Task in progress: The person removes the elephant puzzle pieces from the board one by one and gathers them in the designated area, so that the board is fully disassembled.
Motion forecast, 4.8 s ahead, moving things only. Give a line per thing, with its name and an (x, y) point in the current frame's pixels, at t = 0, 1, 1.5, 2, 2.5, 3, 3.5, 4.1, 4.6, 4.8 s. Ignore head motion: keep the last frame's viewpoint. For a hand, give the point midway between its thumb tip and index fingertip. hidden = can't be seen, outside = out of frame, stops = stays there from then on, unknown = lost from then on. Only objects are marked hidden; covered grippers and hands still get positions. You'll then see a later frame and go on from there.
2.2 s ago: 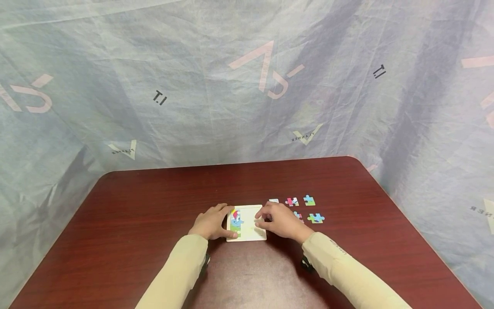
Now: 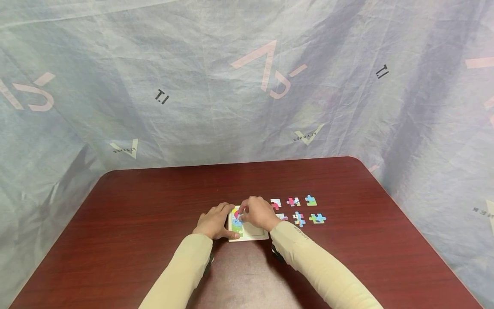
yellow and pink puzzle piece: (236, 214) (236, 213) (238, 213) (239, 213) (240, 214) (242, 216) (242, 215) (250, 211) (262, 210) (267, 211)
right hand: (242, 217) (243, 216) (245, 217) (245, 214) (246, 214) (248, 217) (248, 217) (256, 211) (268, 212) (272, 213)

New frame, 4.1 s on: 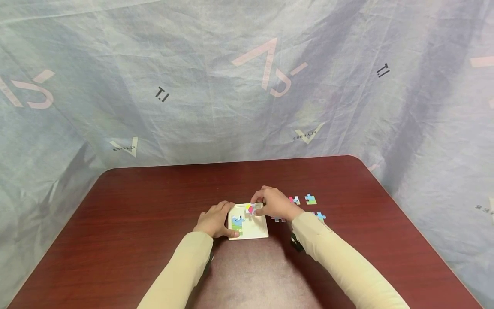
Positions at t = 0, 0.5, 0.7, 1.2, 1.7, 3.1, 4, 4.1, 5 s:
yellow and pink puzzle piece: (250, 209) (262, 208) (267, 210) (276, 218) (281, 228) (282, 234) (282, 234) (282, 234) hidden
right hand: (256, 210) (268, 210) (272, 212) (282, 220) (288, 230) (282, 219) (261, 213) (258, 214) (242, 222)

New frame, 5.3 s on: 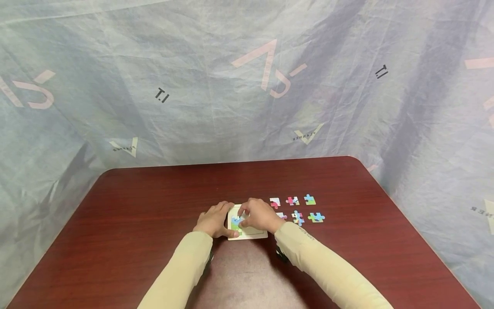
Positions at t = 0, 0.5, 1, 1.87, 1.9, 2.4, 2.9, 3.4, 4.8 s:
blue and white puzzle piece: (236, 221) (236, 221) (237, 220) (236, 220) (236, 220) (236, 220) (236, 220) (239, 220) (251, 212)
right hand: (242, 222) (243, 221) (242, 221) (241, 220) (241, 220) (241, 221) (241, 221) (243, 221) (255, 213)

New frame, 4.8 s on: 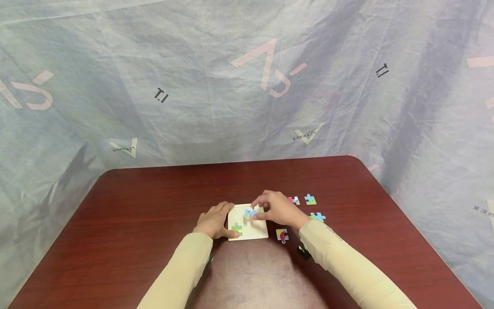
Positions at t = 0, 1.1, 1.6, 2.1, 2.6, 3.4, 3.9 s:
blue and white puzzle piece: (251, 213) (293, 218) (298, 227) (302, 234) stops
right hand: (255, 214) (294, 220) (302, 228) (306, 236) (307, 237) (288, 223) (270, 224)

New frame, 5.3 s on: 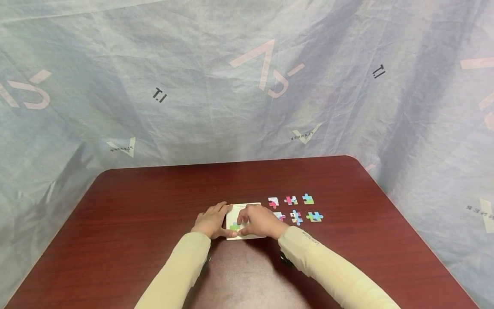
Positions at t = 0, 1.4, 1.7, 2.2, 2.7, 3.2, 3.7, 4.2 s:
green corner puzzle piece: (235, 228) (244, 219) (244, 219) (244, 214) (252, 211) (268, 211) (284, 211) (305, 215)
right hand: (242, 231) (249, 221) (249, 222) (250, 218) (257, 214) (274, 213) (291, 213) (311, 217)

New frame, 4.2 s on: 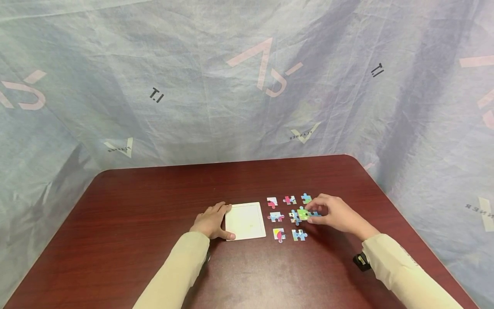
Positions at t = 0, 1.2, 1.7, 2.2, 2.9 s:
green corner puzzle piece: (303, 215) (319, 233) stops
right hand: (310, 217) (325, 235) (325, 236) (324, 223) (311, 218)

